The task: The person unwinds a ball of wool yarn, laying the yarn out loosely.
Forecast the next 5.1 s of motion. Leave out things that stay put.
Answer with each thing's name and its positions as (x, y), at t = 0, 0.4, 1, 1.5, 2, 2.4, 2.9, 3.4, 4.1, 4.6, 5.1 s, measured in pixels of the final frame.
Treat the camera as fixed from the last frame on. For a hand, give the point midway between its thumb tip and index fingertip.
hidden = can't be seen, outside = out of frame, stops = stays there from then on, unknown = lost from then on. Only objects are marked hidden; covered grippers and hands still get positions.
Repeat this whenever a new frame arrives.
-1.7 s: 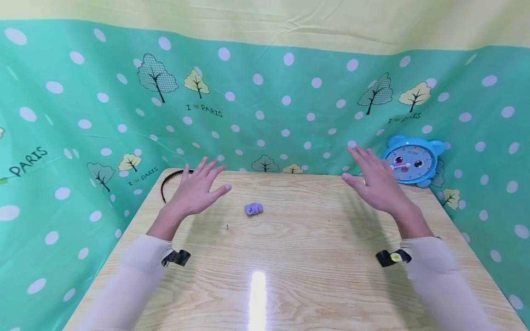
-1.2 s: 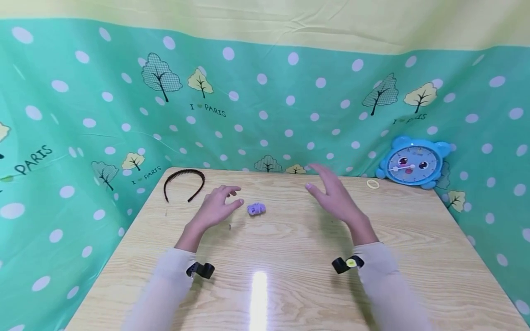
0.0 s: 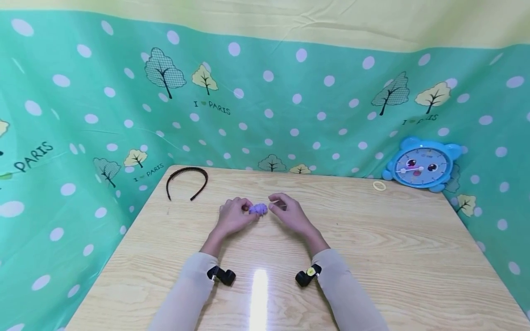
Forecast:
small ball of purple yarn: (258, 210) (261, 206) (271, 203) (277, 206) (274, 198) (268, 196) (262, 195) (260, 193) (255, 191) (253, 190) (251, 186)
left hand: (252, 214) (257, 210) (268, 209) (270, 211) (266, 203) (261, 202) (254, 202) (252, 200) (247, 197) (245, 196) (243, 191)
right hand: (266, 202) (264, 204) (274, 202) (285, 202) (305, 205) (323, 204) (350, 194) (371, 193) (403, 194) (412, 197) (421, 201)

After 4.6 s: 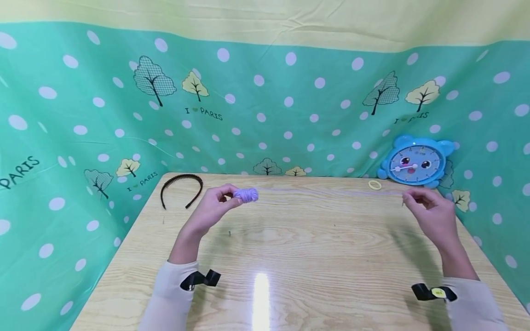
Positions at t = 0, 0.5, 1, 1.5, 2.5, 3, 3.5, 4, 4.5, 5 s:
small ball of purple yarn: (247, 195) (245, 191) (242, 191) (240, 189) (245, 194) (253, 198) (252, 198) (253, 198) stops
left hand: (239, 201) (237, 196) (235, 197) (233, 196) (238, 201) (245, 204) (244, 204) (245, 205) stops
right hand: (407, 195) (416, 199) (428, 200) (439, 208) (435, 224) (403, 197) (336, 186) (296, 196) (264, 217) (277, 210)

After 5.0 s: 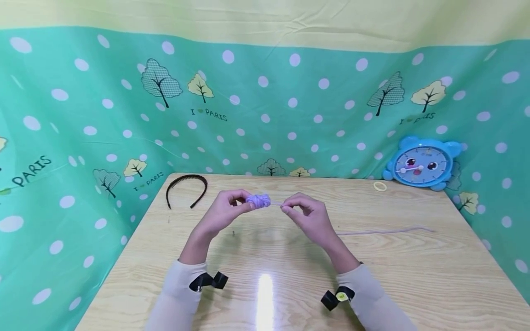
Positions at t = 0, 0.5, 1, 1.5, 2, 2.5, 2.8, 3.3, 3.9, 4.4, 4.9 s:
small ball of purple yarn: (259, 200) (259, 204) (258, 203) (257, 202) (254, 200) (254, 200) (252, 200) (248, 197) (247, 195) (245, 194) (242, 191)
left hand: (252, 207) (251, 209) (250, 209) (249, 208) (247, 206) (245, 206) (245, 206) (241, 204) (240, 203) (238, 201) (235, 198)
right hand: (280, 210) (304, 197) (326, 187) (349, 184) (371, 185) (393, 186) (403, 185) (421, 185) (442, 185) (455, 190) (463, 193)

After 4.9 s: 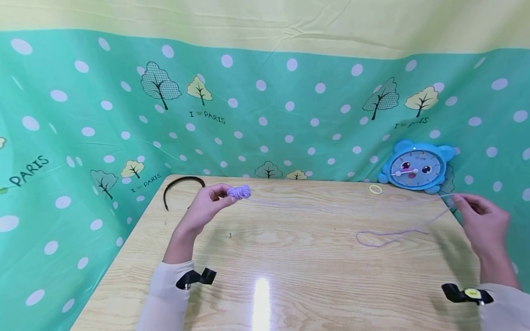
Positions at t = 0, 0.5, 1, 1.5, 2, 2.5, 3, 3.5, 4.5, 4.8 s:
right hand: (456, 196) (451, 212) (448, 223) (435, 229) (406, 202) (351, 186) (304, 188) (272, 205) (273, 206) (289, 199)

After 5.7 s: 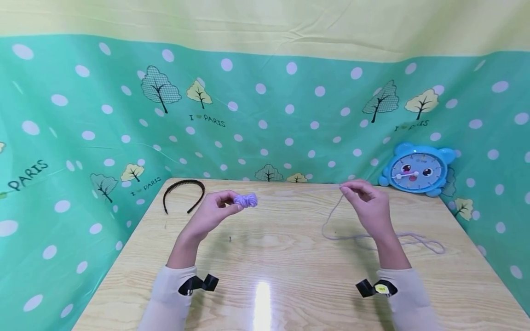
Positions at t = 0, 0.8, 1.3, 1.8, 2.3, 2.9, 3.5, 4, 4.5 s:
right hand: (342, 187) (375, 190) (396, 190) (421, 188) (434, 189) (443, 190) (456, 195) (474, 207) (453, 221)

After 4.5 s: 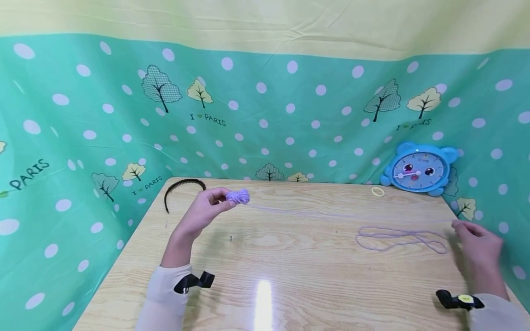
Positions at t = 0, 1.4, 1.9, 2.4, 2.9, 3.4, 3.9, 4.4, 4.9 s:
small ball of purple yarn: (238, 197) (249, 203) stops
left hand: (232, 204) (242, 210) stops
right hand: (456, 221) (353, 188) (311, 191) (277, 210) (265, 221) (271, 222) (296, 204) (321, 191) (331, 187)

